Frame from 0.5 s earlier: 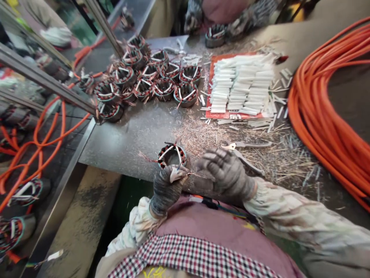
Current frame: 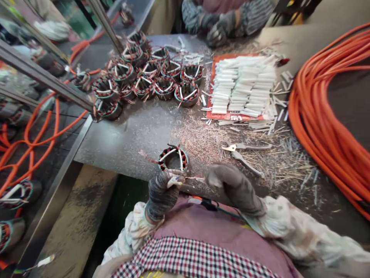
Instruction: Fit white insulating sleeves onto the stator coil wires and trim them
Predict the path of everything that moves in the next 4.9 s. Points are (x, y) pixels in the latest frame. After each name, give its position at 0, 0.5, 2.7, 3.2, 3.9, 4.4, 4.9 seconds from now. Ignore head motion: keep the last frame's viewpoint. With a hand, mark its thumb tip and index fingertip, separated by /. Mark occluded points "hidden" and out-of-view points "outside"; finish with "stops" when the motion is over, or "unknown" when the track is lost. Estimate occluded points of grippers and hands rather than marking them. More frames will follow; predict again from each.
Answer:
copper-wound stator ring: (174, 161) (174, 161) (177, 160) (179, 163) (186, 169) (190, 169) (193, 168)
orange power cable: (197, 198) (197, 197) (154, 188) (154, 190) (149, 188) (154, 184) (154, 181)
white insulating sleeve: (174, 181) (173, 180) (182, 176) (182, 177) hidden hidden hidden
left hand: (181, 177)/(184, 180) (184, 177)/(184, 183) (187, 175)/(190, 169) (188, 176)/(191, 171) (181, 170)/(185, 163) (188, 161)/(190, 157) (191, 163)/(194, 159)

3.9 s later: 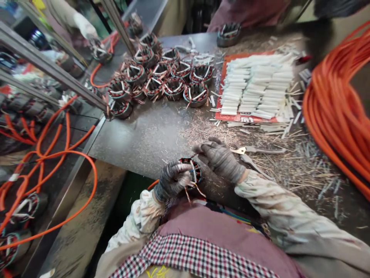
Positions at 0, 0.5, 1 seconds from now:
orange power cable: (153, 185) (158, 182) (159, 179)
left hand: (186, 170)/(190, 164) (193, 162)/(196, 158) (196, 164)/(199, 160)

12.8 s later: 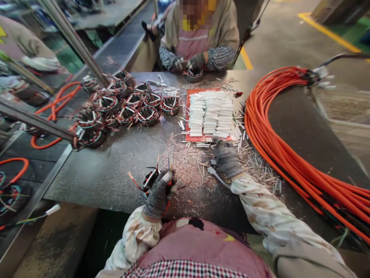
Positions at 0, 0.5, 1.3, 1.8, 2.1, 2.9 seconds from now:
orange power cable: (168, 204) (179, 182) (182, 185) (182, 185) (181, 185) (188, 182)
left hand: (174, 172)/(175, 176) (186, 176)/(184, 180) (185, 176)/(185, 182) (186, 177)/(185, 182) (186, 177)/(185, 183) (190, 181)/(187, 187)
right hand: (214, 147)/(212, 138) (201, 154)/(208, 140) (240, 146)/(248, 136) (254, 149)/(257, 140) (241, 150)/(239, 138) (208, 150)/(213, 134)

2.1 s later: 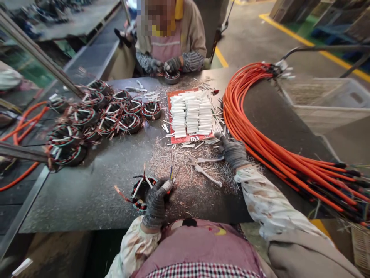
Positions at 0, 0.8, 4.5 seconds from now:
white insulating sleeve: hidden (187, 152) (164, 200)
left hand: (172, 182)/(172, 188) (177, 185)/(175, 192) (167, 205)/(167, 199)
right hand: (223, 146)/(220, 135) (188, 153)/(191, 136) (171, 211)/(172, 200)

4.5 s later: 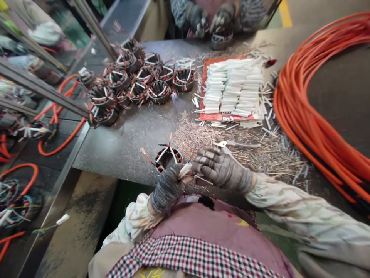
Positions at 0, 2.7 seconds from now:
left hand: (189, 174)/(189, 170) (185, 168)/(185, 171)
right hand: (195, 179)/(196, 170) (187, 166)/(185, 169)

